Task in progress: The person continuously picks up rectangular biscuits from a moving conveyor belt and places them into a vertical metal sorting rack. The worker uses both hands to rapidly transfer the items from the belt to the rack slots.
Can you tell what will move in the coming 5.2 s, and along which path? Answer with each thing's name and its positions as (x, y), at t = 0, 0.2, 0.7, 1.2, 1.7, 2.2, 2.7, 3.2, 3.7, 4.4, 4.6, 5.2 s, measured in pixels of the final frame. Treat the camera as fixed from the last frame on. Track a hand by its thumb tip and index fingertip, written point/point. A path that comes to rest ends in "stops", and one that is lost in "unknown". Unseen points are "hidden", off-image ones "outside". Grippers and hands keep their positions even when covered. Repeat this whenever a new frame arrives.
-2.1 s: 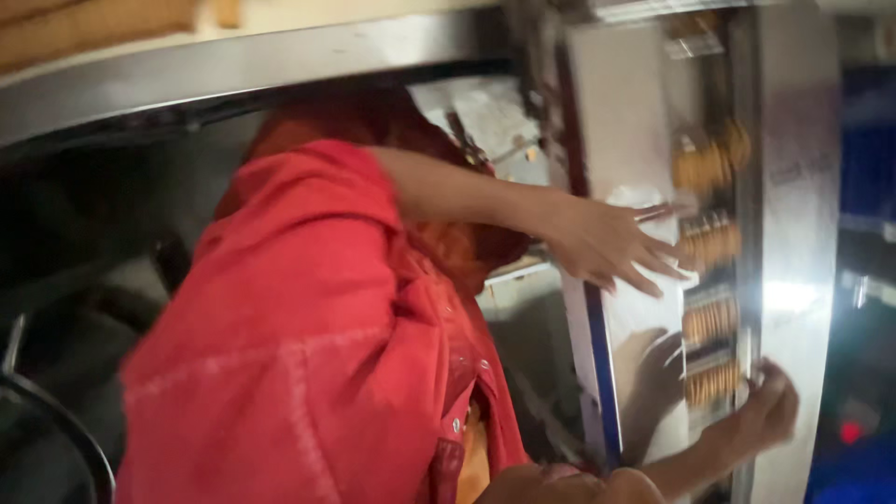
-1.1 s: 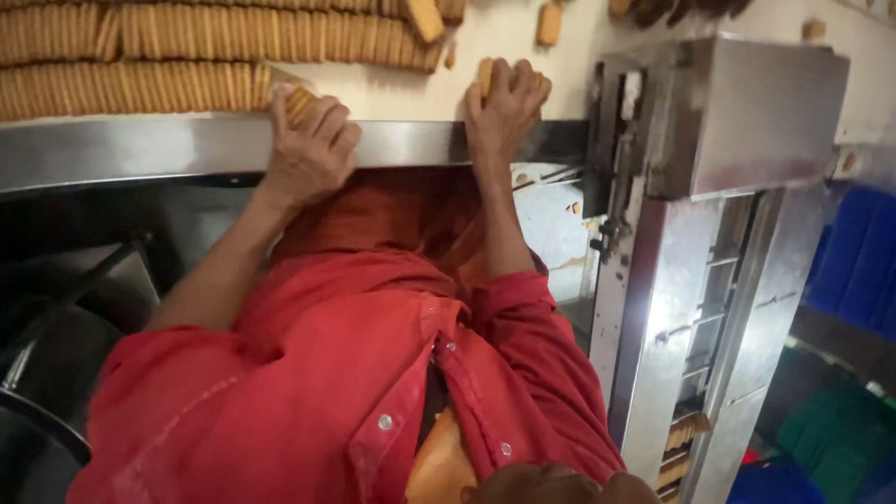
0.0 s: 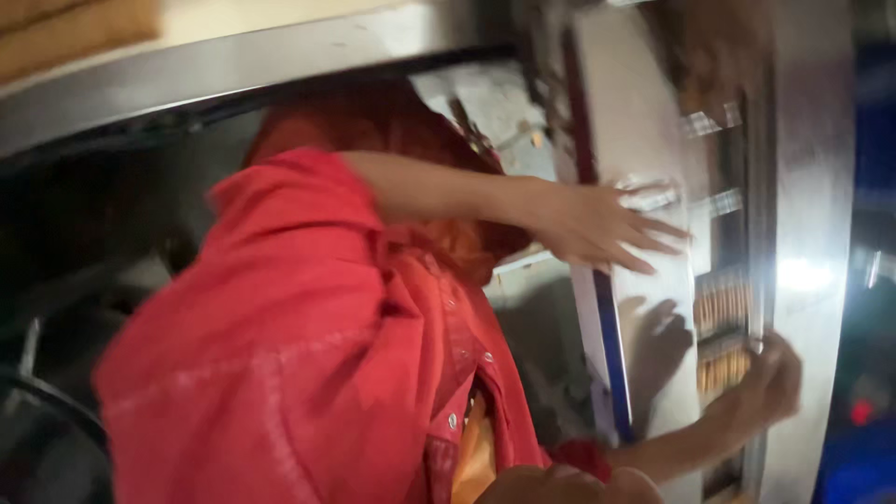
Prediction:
stack of biscuits: hidden hidden (115, 100) (342, 88) (668, 193) (606, 322) hidden hidden hidden hidden hidden hidden
stack of biscuits: hidden hidden (309, 27) (529, 164) (664, 313) (601, 371) hidden hidden hidden hidden hidden hidden
stack of biscuits: hidden hidden hidden hidden hidden hidden outside (227, 2) (652, 166) (620, 338) (620, 338) hidden
stack of biscuits: hidden hidden hidden hidden hidden hidden outside outside (654, 239) (626, 389) (626, 389) hidden
left hand: (603, 257)/(640, 258) (375, 81)/(355, 64) (223, 130)/(214, 116) (409, 123)/(409, 103) (638, 237)/(653, 237) outside (284, 38)/outside (289, 58)/(293, 16) (597, 214)/(624, 218) (400, 114)/(398, 61) (136, 49)/outside (113, 88)/(100, 73)
right hand: (761, 342)/(754, 326) (553, 222)/(553, 207) (315, 64)/(317, 29) (509, 162)/(530, 137) (669, 277)/(679, 246) (377, 45)/(382, 12) outside outside (632, 237)/(653, 219) (530, 233)/(528, 218) (263, 63)/(275, 6) (126, 27)/outside

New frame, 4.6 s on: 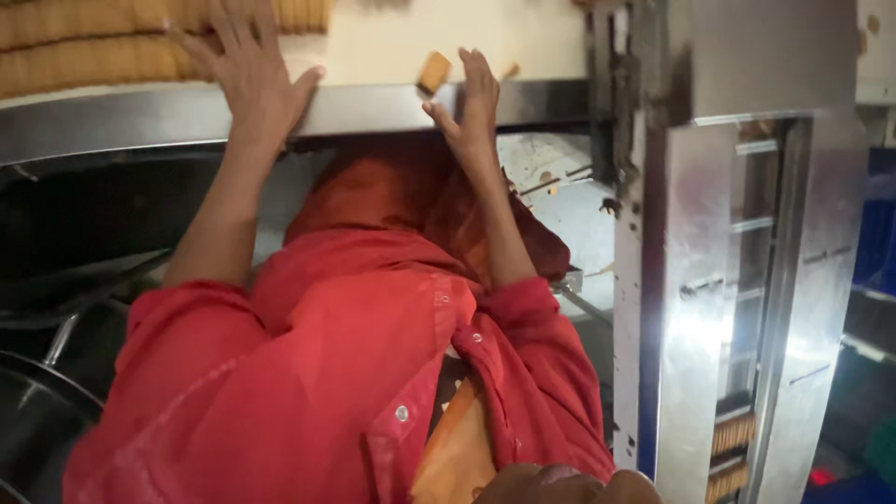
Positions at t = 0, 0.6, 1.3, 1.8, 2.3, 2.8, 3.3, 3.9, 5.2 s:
stack of biscuits: hidden (231, 69) (425, 74) (812, 283) (739, 376) hidden hidden hidden hidden
stack of biscuits: hidden (343, 22) (803, 309) (775, 342) (775, 342) hidden hidden hidden hidden
stack of biscuits: hidden hidden hidden hidden hidden (281, 55) (580, 97) (760, 257) hidden
stack of biscuits: hidden hidden hidden hidden hidden (441, 60) (747, 261) (745, 316) hidden
left hand: (315, 70)/(264, 1) (287, 103)/(280, 88) (404, 85)/(416, 58) (740, 314)/(759, 320) unknown
right hand: (431, 102)/(462, 54) (308, 48)/outside (769, 290)/(810, 283) (866, 359)/(872, 348) (564, 184)/(570, 175) (413, 69)/(432, 38) (704, 247)/(746, 234) (761, 330)/(817, 310) (534, 181)/(558, 155)

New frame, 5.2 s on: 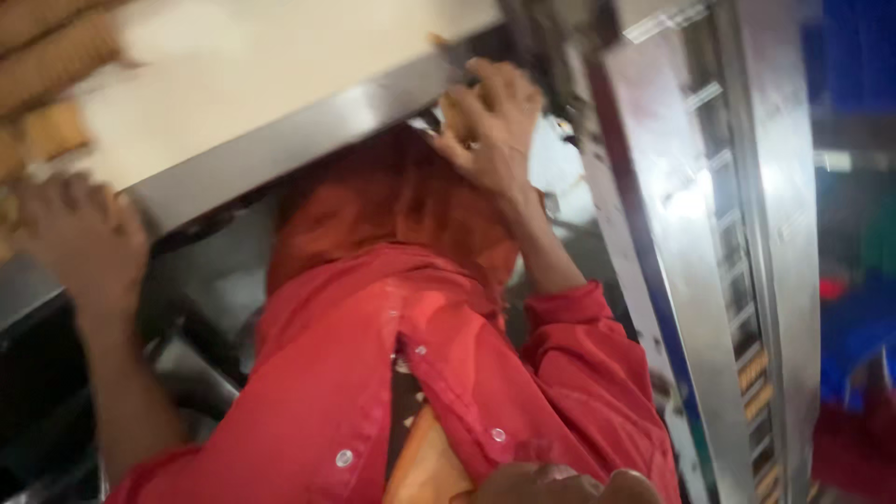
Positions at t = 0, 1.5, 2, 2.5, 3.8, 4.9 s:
stack of biscuits: hidden hidden (47, 83) (84, 195) (205, 126) (759, 193)
stack of biscuits: hidden hidden (164, 6) (231, 123) (741, 189) hidden
right hand: (459, 131)/(469, 96) (544, 80)/(551, 68) (139, 54)/outside (194, 152)/(180, 106) (829, 169)/(817, 169) (777, 309)/(785, 307)

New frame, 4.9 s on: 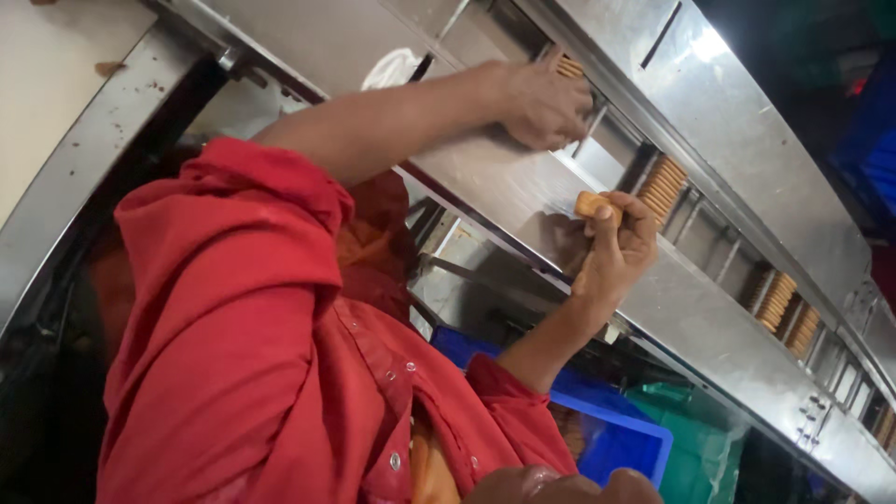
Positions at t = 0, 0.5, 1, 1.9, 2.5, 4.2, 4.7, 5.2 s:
stack of biscuits: (566, 73) (638, 151) hidden hidden hidden hidden hidden hidden
small bunch of biscuits: (598, 209) (656, 197) (467, 105) hidden hidden hidden hidden hidden
stack of biscuits: hidden hidden hidden outside outside (563, 210) hidden hidden
stack of biscuits: hidden hidden hidden outside outside (626, 257) hidden hidden
left hand: (560, 142)/(570, 145) (457, 198)/(492, 168) outside outside outside (371, 240)/(416, 234) (60, 413)/(59, 410) outside
right hand: (603, 205)/(613, 198) (651, 204)/(677, 199) (449, 113)/(476, 87) outside outside (609, 95)/(610, 107) (351, 146)/(347, 98) (217, 209)/(152, 165)

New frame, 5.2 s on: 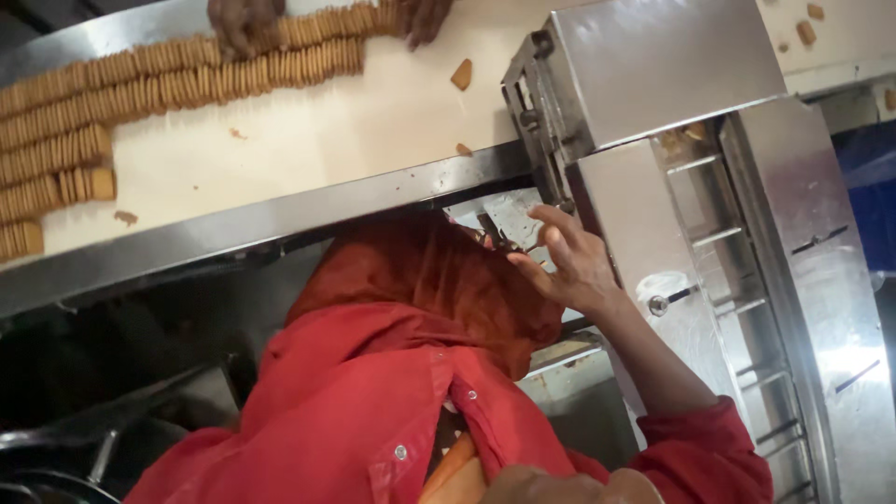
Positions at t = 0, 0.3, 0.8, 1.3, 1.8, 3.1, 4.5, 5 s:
stack of biscuits: hidden hidden hidden hidden hidden (144, 225) (255, 181) (718, 304)
stack of biscuits: hidden hidden hidden hidden hidden (197, 179) (722, 291) (722, 291)
left hand: (278, 206)/(278, 201) (423, 43)/(422, 38) (337, 121)/(336, 120) (283, 251)/(281, 257) (294, 271)/(295, 270) (166, 230)/(145, 215) (341, 165)/(329, 161) (726, 342)/(744, 346)
right hand: (514, 253)/(560, 214) (491, 241)/(519, 187) (526, 205)/(547, 150) (588, 155)/(669, 122) (547, 123)/(626, 99) (166, 205)/(152, 167) (753, 362)/(746, 357) outside/(889, 358)

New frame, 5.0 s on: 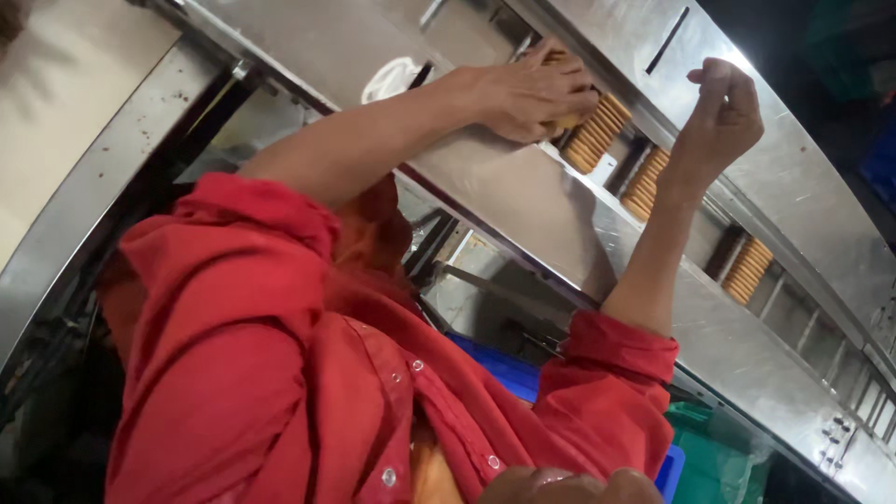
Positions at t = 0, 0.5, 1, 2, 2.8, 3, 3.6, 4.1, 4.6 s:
stack of biscuits: (563, 95) (612, 123) hidden hidden hidden hidden hidden hidden hidden
stack of biscuits: hidden hidden hidden outside outside outside (239, 81) (480, 92) hidden
stack of biscuits: hidden hidden hidden (12, 205) (497, 104) (487, 125) (555, 185) (555, 185) hidden
left hand: (562, 132)/(581, 126) (348, 178)/(387, 155) (6, 255)/outside outside outside outside (295, 141)/(294, 128) (464, 150)/(485, 147) (135, 231)/(120, 196)
right hand: (720, 60)/(706, 61) (698, 35)/(702, 26) (261, 99)/(243, 88) (15, 234)/outside (478, 107)/(484, 88) (521, 96)/(498, 86) (502, 76)/(496, 65) (535, 58)/(532, 43) (518, 50)/(528, 21)

